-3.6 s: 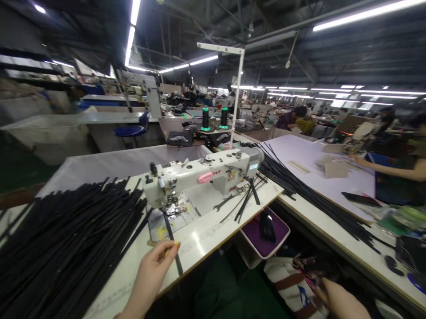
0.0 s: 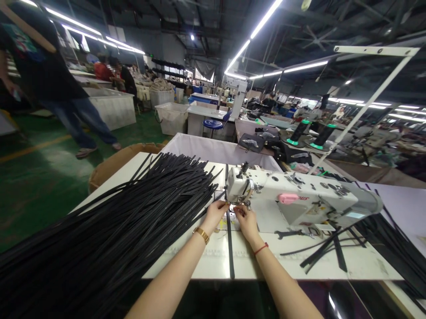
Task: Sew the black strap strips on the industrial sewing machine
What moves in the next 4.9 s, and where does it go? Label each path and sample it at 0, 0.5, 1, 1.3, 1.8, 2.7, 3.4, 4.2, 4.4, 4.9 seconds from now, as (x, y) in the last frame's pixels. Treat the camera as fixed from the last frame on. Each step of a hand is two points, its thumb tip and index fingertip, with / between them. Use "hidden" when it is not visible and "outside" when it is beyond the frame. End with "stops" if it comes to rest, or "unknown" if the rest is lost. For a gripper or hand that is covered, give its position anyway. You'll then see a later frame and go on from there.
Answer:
metal thread snips: hidden (263, 258) (248, 249) (246, 250) hidden hidden hidden hidden hidden hidden
left hand: (228, 204)/(229, 206) (244, 253)/(245, 256) (216, 215)/(219, 218) (229, 209)/(231, 210) (232, 250)/(233, 258) (228, 209)/(229, 212) stops
right hand: (236, 209)/(234, 210) (249, 251)/(248, 259) (245, 247)/(240, 242) (245, 249)/(238, 246) (236, 226)/(227, 219) (244, 226)/(237, 216) (242, 225)/(236, 218) (242, 225)/(236, 218) (242, 225)/(236, 218) (239, 213)/(236, 209)

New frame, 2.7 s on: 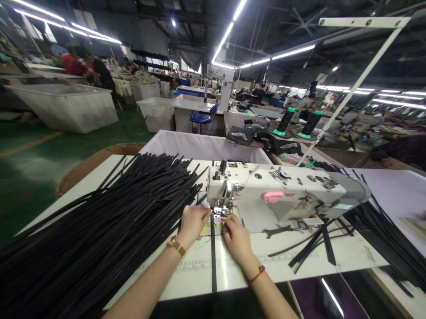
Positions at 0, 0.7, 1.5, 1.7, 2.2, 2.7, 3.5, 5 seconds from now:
black strap strip: (213, 250) (213, 250) (213, 250) (213, 250) (213, 250) (213, 250) (213, 250) (198, 256)
left hand: (210, 213)/(212, 216) (210, 210)/(212, 211) (209, 210)/(211, 212) (209, 210)/(211, 212) (210, 210)/(213, 213) (210, 210)/(212, 212) (210, 210)/(212, 211) (204, 230)/(209, 222)
right hand: (228, 229)/(221, 219) (226, 229)/(220, 221) (226, 228)/(220, 221) (226, 228)/(220, 221) (223, 215)/(221, 211) (219, 213)/(218, 210) (221, 220)/(219, 221) outside

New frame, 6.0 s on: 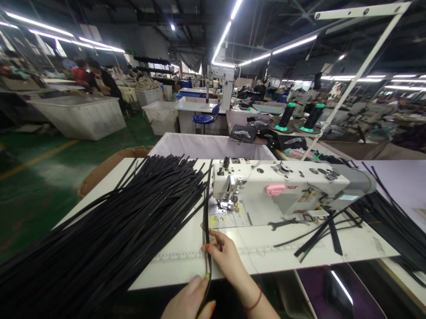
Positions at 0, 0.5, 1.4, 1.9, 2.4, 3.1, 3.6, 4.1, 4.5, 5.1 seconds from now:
black strap strip: (207, 241) (220, 238) (220, 241) (213, 243) (207, 236) (205, 236) (185, 244) (129, 271) (113, 259) (123, 256)
metal thread snips: (218, 243) (235, 245) (235, 246) (229, 238) hidden hidden (207, 236) (169, 225) (154, 215) (162, 219)
left hand: (208, 299)/(215, 285) (219, 216)/(223, 212) (219, 222)/(221, 217) (211, 224)/(214, 220) (201, 229)/(200, 224) (202, 235)/(204, 234) (177, 232)/(185, 218) (122, 263)/(148, 254) outside/(100, 283) (83, 309)/(114, 274)
right hand: (207, 243)/(208, 231) (224, 243)/(220, 240) (224, 247)/(218, 253) (224, 238)/(220, 227) (216, 233)/(216, 241) (207, 233)/(213, 241) (198, 240)/(196, 237) (152, 228)/(156, 213) (121, 225)/(134, 209) (134, 223)/(141, 210)

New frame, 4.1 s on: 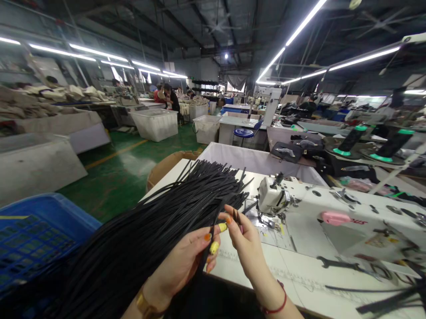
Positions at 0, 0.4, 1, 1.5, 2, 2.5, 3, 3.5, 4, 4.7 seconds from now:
black strap strip: (209, 244) (202, 230) (208, 230) (213, 232) (216, 238) (220, 236) (232, 240) (264, 249) (262, 242) (265, 249)
metal thread snips: (238, 219) (234, 207) (240, 212) (248, 208) (252, 207) (247, 220) (255, 238) (273, 252) (272, 258) (271, 238)
left hand: (214, 234)/(225, 235) (189, 258)/(198, 243) (195, 253)/(205, 240) (200, 258)/(210, 242) (202, 267)/(217, 247) (211, 261)/(222, 241) (230, 258)/(238, 242) (247, 247)/(249, 243) (260, 213)/(261, 211) (258, 237)/(264, 229)
right hand: (228, 217)/(225, 207) (218, 207)/(217, 199) (224, 208)/(222, 201) (232, 207)/(231, 201) (237, 205)/(234, 200) (234, 216)/(232, 205) (239, 239)/(238, 218) (265, 251)/(259, 254) (267, 257)/(262, 246) (269, 242)/(263, 229)

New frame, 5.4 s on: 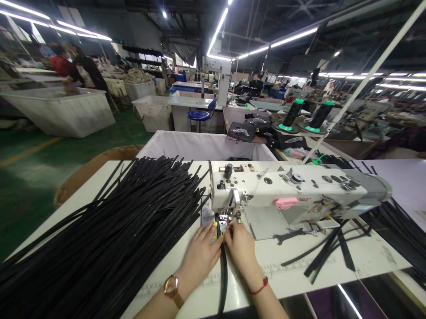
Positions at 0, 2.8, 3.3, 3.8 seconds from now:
sewing machine handwheel: (385, 190) hidden (396, 195) (396, 195)

